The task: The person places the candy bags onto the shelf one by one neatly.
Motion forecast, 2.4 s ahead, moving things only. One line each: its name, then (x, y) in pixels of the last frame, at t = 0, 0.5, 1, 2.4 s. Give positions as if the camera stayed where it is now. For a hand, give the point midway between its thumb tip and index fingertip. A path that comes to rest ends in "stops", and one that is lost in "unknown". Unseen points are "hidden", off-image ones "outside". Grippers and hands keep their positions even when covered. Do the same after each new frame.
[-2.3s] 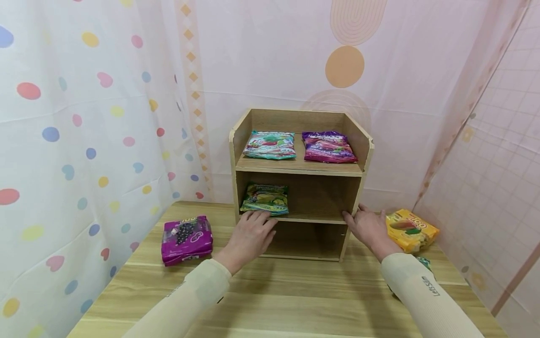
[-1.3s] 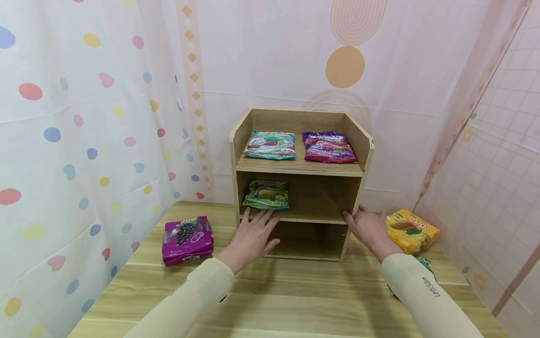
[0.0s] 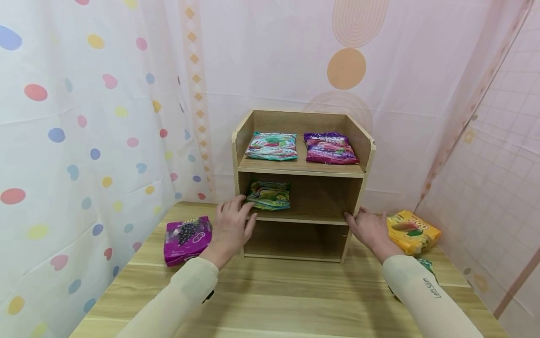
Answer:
left hand: (243, 207) (230, 200) (227, 201) (230, 212)

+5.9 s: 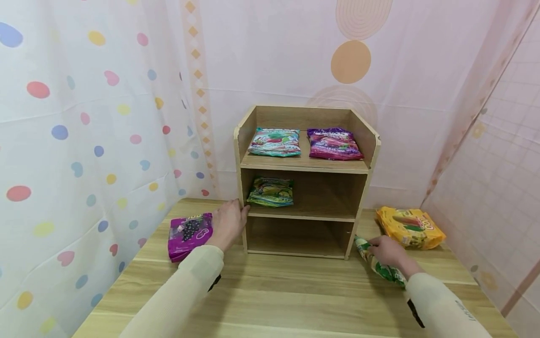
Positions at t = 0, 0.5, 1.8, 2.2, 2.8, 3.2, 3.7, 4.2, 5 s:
right hand: (354, 246) (366, 238) unknown

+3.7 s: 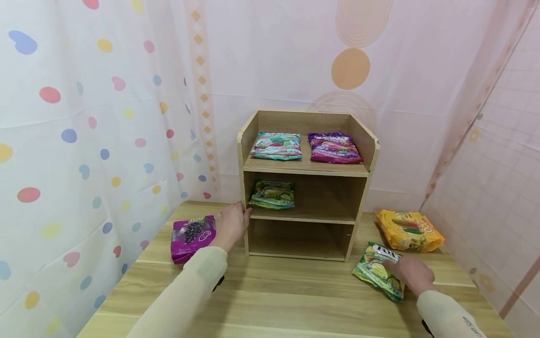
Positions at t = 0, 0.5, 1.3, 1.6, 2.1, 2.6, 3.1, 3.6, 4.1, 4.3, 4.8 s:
green Fox's candy bag: (381, 270) (380, 270) (382, 268) (381, 266) (378, 255) (384, 239) (396, 227) (396, 225) (387, 223) (381, 222) (370, 221)
right hand: (379, 266) (377, 266) (383, 265) (380, 260) (377, 247) (387, 236) (397, 229) (397, 227) (387, 224) (382, 223) (371, 222)

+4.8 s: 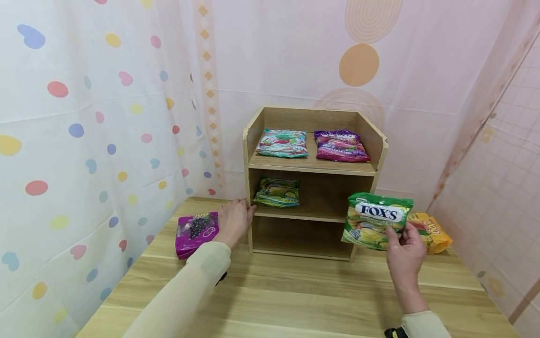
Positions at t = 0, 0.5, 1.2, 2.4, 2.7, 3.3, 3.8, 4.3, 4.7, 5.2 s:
green Fox's candy bag: (376, 221) (366, 220) (353, 219) (337, 211) (334, 209) (330, 206) (326, 210) (327, 208) stops
right hand: (378, 222) (367, 220) (355, 219) (340, 208) (338, 204) (337, 196) (325, 203) (309, 217) (315, 221) (319, 219)

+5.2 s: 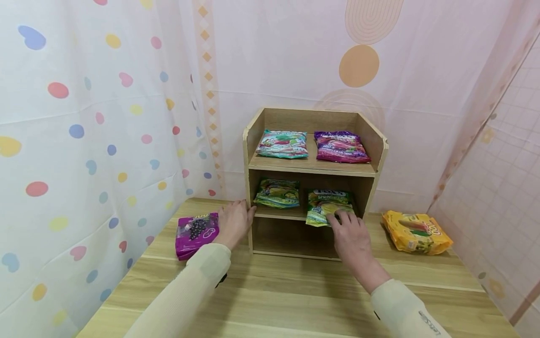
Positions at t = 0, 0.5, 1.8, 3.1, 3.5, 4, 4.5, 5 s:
right hand: (319, 220) (314, 226) (312, 224) (312, 229) (313, 233) (327, 248) (354, 245) (376, 238)

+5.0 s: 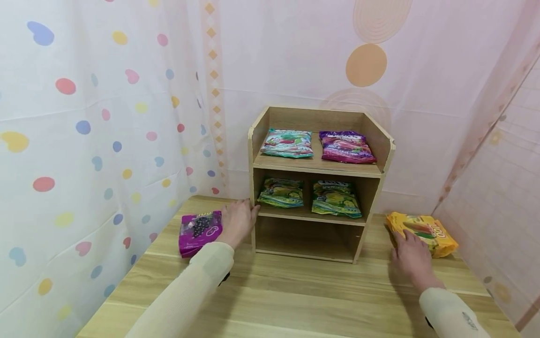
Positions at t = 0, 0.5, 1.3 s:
right hand: (380, 240) (385, 243) (383, 253)

